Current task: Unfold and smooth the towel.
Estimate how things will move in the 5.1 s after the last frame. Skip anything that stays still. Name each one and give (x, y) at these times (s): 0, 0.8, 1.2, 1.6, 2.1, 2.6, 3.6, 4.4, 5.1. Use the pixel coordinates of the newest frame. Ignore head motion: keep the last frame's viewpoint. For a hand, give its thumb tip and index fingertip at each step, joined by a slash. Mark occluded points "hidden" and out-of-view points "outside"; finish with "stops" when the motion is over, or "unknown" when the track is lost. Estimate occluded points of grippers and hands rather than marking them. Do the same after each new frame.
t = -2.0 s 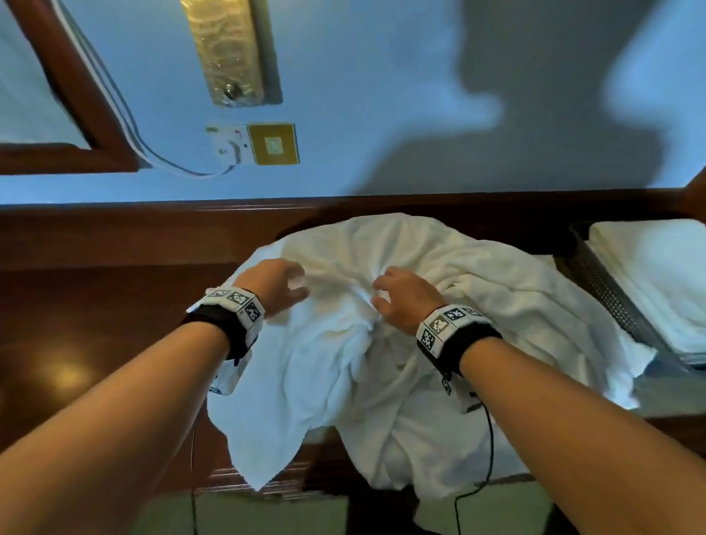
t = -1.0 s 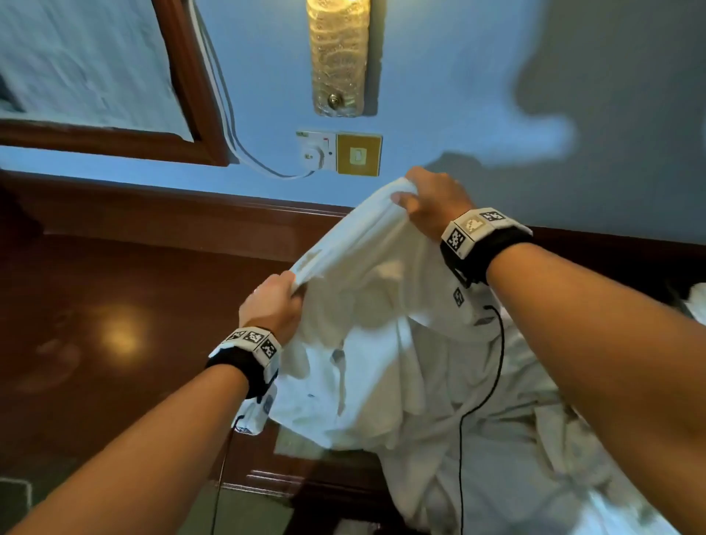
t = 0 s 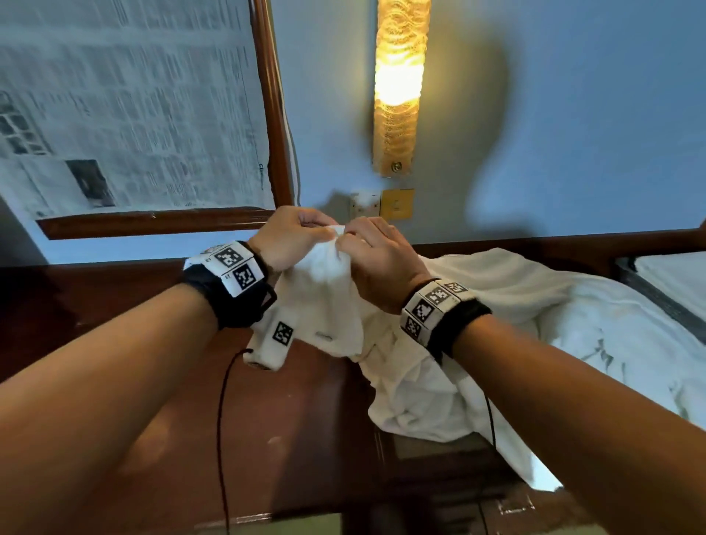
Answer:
white towel with gold lettering: (336, 298) (350, 267) (369, 238) (386, 226) (338, 286) (413, 337) (689, 381) outside hidden
left hand: (335, 233)/(341, 234) (254, 198)/(265, 206) (276, 128)/(274, 154) (255, 94)/(250, 135) (330, 171)/(346, 166) (404, 186)/(405, 215) (585, 113)/(574, 161) (354, 123)/(389, 190) outside
right hand: (349, 255)/(343, 249) (322, 220)/(332, 197) (359, 167)/(355, 162) (454, 201)/(447, 206) (366, 165)/(361, 174) (499, 312)/(490, 324) (638, 276)/(641, 300) (424, 273)/(446, 243) (34, 391)/outside

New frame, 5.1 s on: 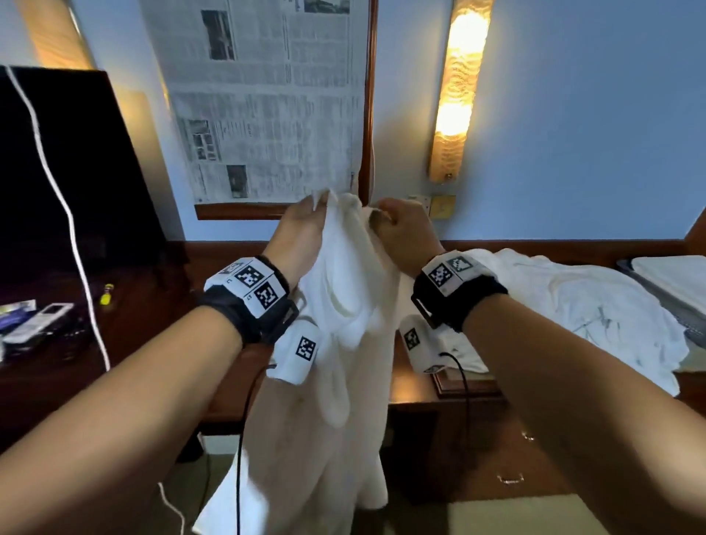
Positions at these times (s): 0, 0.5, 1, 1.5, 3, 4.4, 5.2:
white towel with gold lettering: (336, 370) (333, 336) (341, 338) (336, 330) (281, 236) (328, 313) (307, 329)
left hand: (326, 193)/(339, 208) (302, 162)/(310, 188) (335, 195)/(341, 213) (317, 187)/(321, 207) (278, 9)/(278, 19) (265, 168)/(258, 195) (309, 213)/(299, 231)
right hand: (376, 217)/(361, 222) (376, 282)/(385, 295) (362, 205)/(367, 215) (421, 259)/(426, 271) outside/(284, 8) (389, 310)/(395, 319) (316, 246)/(316, 250)

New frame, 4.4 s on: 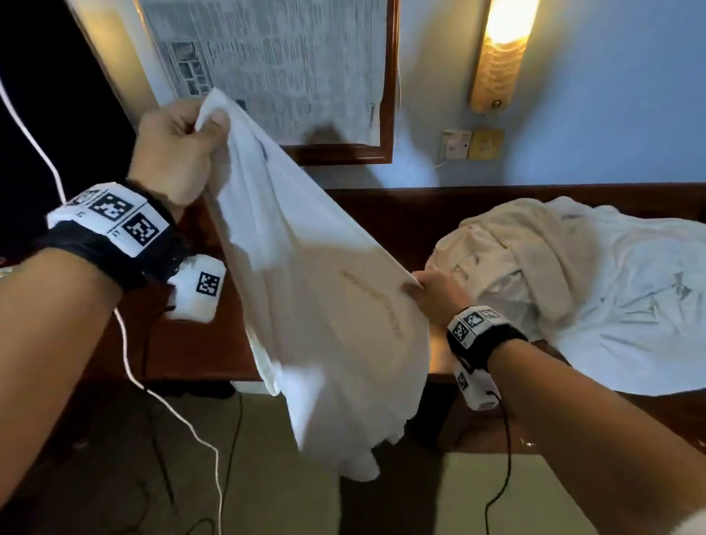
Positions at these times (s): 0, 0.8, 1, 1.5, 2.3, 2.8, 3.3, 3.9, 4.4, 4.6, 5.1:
white towel with gold lettering: (325, 298) (289, 324) (238, 349) (224, 380) outside (80, 442) (219, 376) (103, 408) (198, 398) (281, 396) (183, 386)
left hand: (224, 109)/(222, 148) (292, 172)/(282, 196) (274, 177)/(264, 203) (161, 172)/(159, 198) (221, 247)/(228, 275) (248, 263)/(230, 290) (263, 257)/(266, 276) (222, 298)/(227, 304) (152, 381)/(145, 377) (126, 383)/(146, 379) (293, 344)/(284, 294)
right hand: (405, 286)/(411, 299) (304, 217)/(305, 221) (281, 213)/(290, 233) (425, 422)/(430, 436) (222, 260)/(236, 268) (251, 89)/(251, 103) (358, 106)/(359, 115) (251, 213)/(263, 220) (354, 218)/(360, 224) (389, 251)/(408, 252) (321, 219)/(329, 212)

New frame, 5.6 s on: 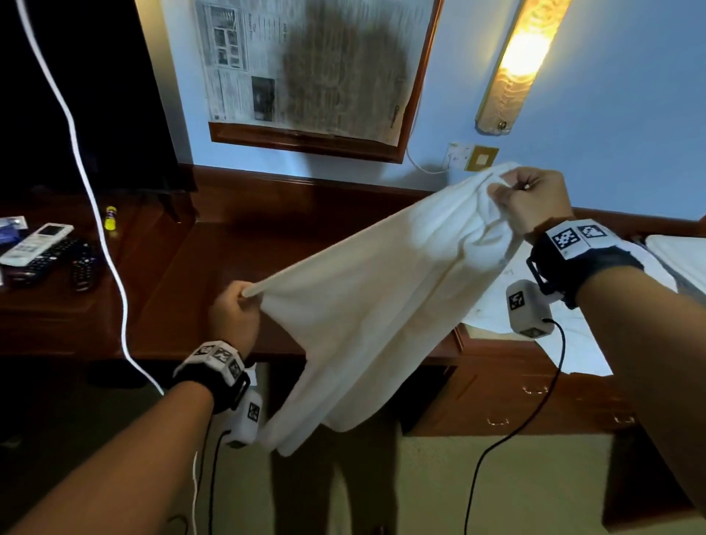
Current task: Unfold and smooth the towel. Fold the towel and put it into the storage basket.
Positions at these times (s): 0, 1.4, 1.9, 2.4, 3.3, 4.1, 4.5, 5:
white towel with gold lettering: (381, 292) (318, 396) (317, 280) (319, 255) (319, 255) (315, 264) (312, 261) (310, 271)
left hand: (254, 290)/(257, 298) (116, 311)/(128, 311) unknown
right hand: (493, 186)/(498, 198) (494, 322)/(488, 326) (456, 242)/(458, 234) (400, 247)/(405, 245) (370, 312)/(381, 299) (367, 293)/(377, 282) (369, 325)/(379, 311) (380, 345)/(395, 326)

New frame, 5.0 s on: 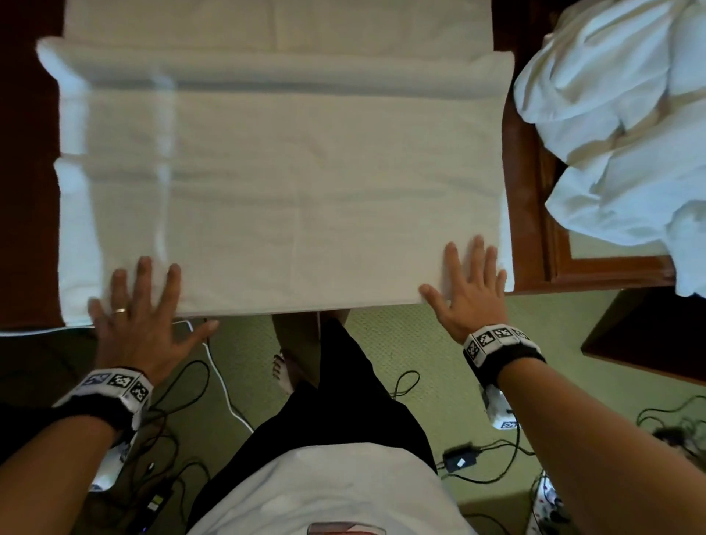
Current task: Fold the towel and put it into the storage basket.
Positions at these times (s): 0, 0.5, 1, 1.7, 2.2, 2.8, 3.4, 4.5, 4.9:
white towel with gold lettering: (287, 165) (285, 187) (294, 192) (304, 90) (302, 137) (302, 137) (302, 137) (302, 137) (316, 118)
left hand: (212, 323)/(174, 271) (152, 339)/(167, 294) (105, 292)/(133, 299) (105, 101)/(117, 103) (213, 255)/(187, 213) (263, 252)/(232, 207) (180, 208)/(144, 170) (206, 92)/(191, 77) (169, 67)/(174, 57)
right hand: (424, 286)/(453, 244) (456, 310)/(436, 276) (486, 280)/(476, 283) (483, 106)/(472, 104) (421, 236)/(436, 197) (400, 220)/(410, 180) (358, 219)/(366, 175) (416, 87)/(418, 70) (422, 63)/(419, 40)

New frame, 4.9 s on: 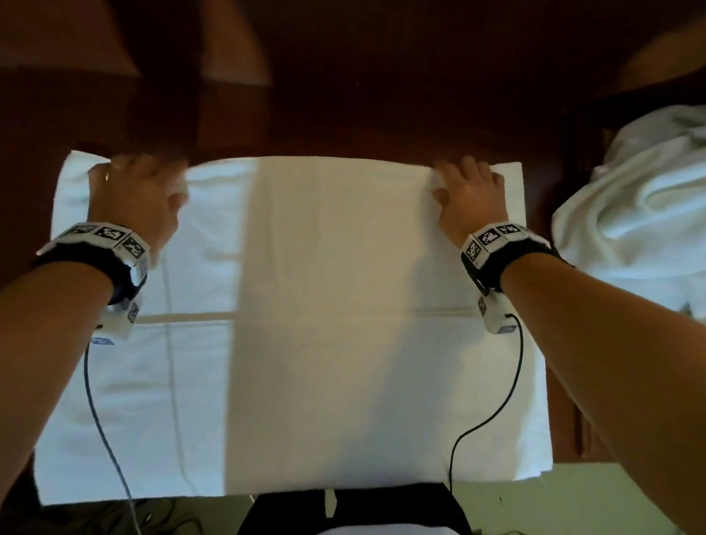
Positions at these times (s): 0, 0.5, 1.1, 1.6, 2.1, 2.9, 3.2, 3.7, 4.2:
white towel with gold lettering: (300, 320) (297, 357) (273, 472) (278, 433) (272, 440) (248, 459) stops
left hand: (163, 203)/(168, 193) (165, 167)/(126, 168) (168, 465)/(160, 443) (160, 424)/(186, 379) (80, 420)/(117, 369) (170, 472)/(158, 403) (181, 429)/(172, 361) (228, 426)/(207, 367) (230, 424)/(207, 366)
right hand: (444, 192)/(442, 164) (492, 178)/(498, 176) (481, 464)/(486, 444) (495, 447)/(478, 399) (430, 458)/(410, 415) (344, 476)/(357, 422) (280, 440)/(295, 392) (367, 422)/(385, 368) (368, 383)/(384, 332)

